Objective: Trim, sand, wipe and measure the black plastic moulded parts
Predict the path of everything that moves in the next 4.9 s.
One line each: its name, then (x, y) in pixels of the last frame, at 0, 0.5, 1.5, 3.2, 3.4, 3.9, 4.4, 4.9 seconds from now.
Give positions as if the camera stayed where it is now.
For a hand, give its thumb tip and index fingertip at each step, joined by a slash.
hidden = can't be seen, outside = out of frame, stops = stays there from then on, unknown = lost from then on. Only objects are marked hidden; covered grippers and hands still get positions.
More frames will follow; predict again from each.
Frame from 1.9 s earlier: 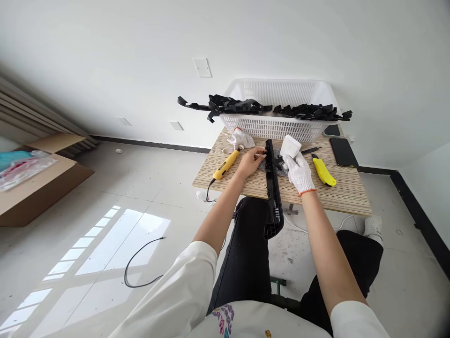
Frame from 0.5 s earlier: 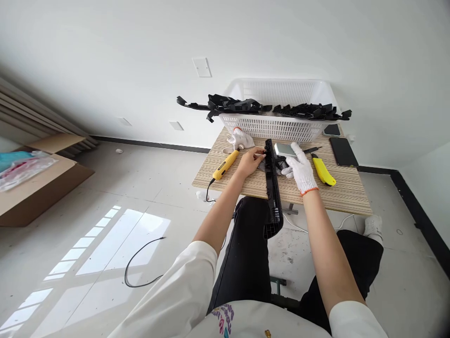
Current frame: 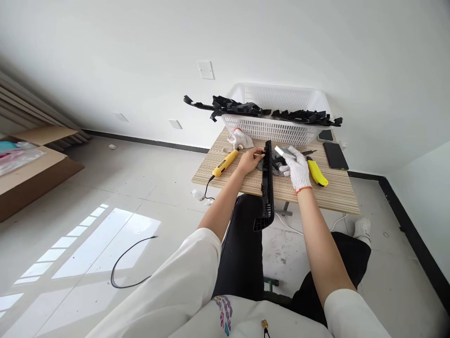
grey and white sanding block: (284, 153) (283, 156) (278, 149) hidden (279, 144) (275, 147) (284, 142) (277, 149)
right hand: (286, 158)/(289, 148) (285, 156)/(288, 148) (288, 146)/(290, 140) unknown

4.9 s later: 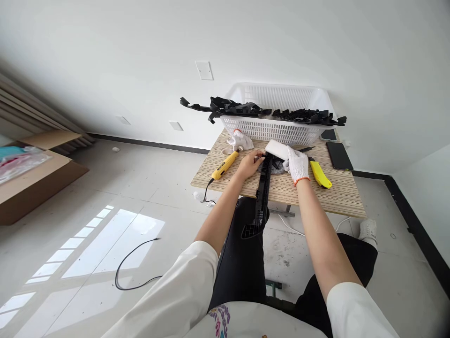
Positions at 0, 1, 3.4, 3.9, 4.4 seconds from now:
long black plastic moulded part: (263, 191) (262, 189) (272, 178) stops
left hand: (263, 158)/(265, 155) (263, 158)/(265, 155) (253, 156)/(257, 148) (249, 158)/(250, 148) (267, 175)/(261, 176)
right hand: (287, 144)/(286, 154) (287, 149)/(286, 143) (290, 150)/(292, 160) (292, 149)/(293, 163) unknown

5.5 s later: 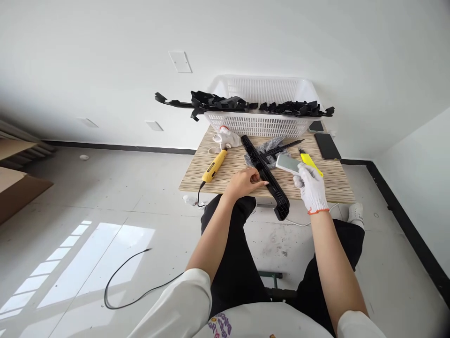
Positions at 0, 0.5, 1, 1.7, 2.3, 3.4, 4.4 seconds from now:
long black plastic moulded part: (266, 175) (265, 174) (266, 173) (272, 173) (273, 176) (264, 189) (276, 139)
grey and white sanding block: (288, 164) (286, 165) (293, 164) (294, 164) (302, 169) (303, 160) (303, 160)
yellow corded rotary tool: (214, 166) (214, 166) (214, 166) (214, 166) (214, 166) (214, 166) (247, 125)
left hand: (268, 181)/(257, 183) (267, 181)/(259, 184) (269, 180)/(260, 183) (270, 180)/(270, 173) (272, 186)/(270, 179) (260, 200)/(261, 200) (249, 142)/(244, 132)
right hand: (297, 170)/(297, 170) (300, 167)/(301, 168) (303, 170)/(303, 170) (306, 166)/(308, 168) (316, 175)/(316, 172) (263, 205)/(258, 210) (271, 161)/(275, 166)

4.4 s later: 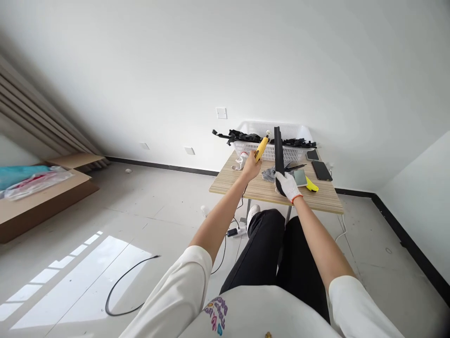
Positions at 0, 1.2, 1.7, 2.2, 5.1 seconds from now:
long black plastic moulded part: (279, 160) hidden hidden (278, 158) (263, 169)
yellow corded rotary tool: (261, 149) (267, 153) (265, 167) (263, 181) (232, 175)
left hand: (261, 160)/(258, 153) (266, 163)/(264, 156) (264, 177)/(262, 170) (262, 191)/(260, 184) (255, 177)/(268, 185)

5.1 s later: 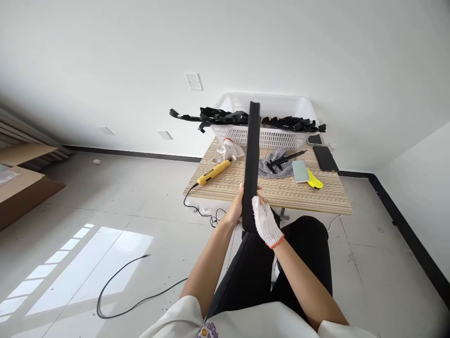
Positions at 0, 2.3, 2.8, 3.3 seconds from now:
long black plastic moulded part: (252, 167) (262, 201) (265, 209) (261, 208)
grey wiping cloth: (274, 165) hidden (244, 161) (277, 163)
left hand: (241, 181)/(260, 187) (252, 206)/(266, 225) (255, 212)/(269, 233) (249, 214)/(265, 235)

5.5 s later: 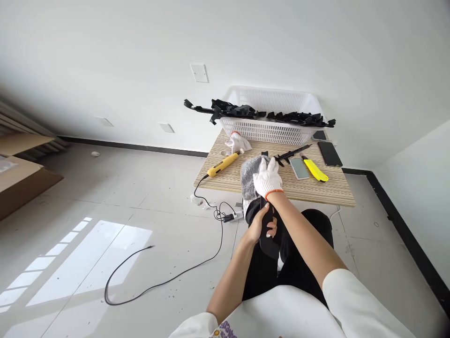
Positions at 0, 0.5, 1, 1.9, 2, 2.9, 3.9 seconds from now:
long black plastic moulded part: (267, 205) (286, 206) (308, 207) (301, 192) (301, 186) (294, 187) (291, 189)
grey wiping cloth: (251, 177) (255, 163) (259, 162) (251, 158) (250, 152) (245, 156) (243, 170)
left hand: (270, 203)/(273, 216) (291, 213)/(298, 221) (306, 223)/(301, 224) (254, 167)/(256, 165) (253, 165)/(255, 161) (240, 161)/(244, 160) (245, 179)/(249, 169)
right hand: (257, 173)/(264, 158) (257, 164)/(264, 155) (265, 160)/(270, 157) (255, 154)/(261, 160) (255, 150)/(261, 156) (249, 160)/(255, 163) (245, 169)/(253, 171)

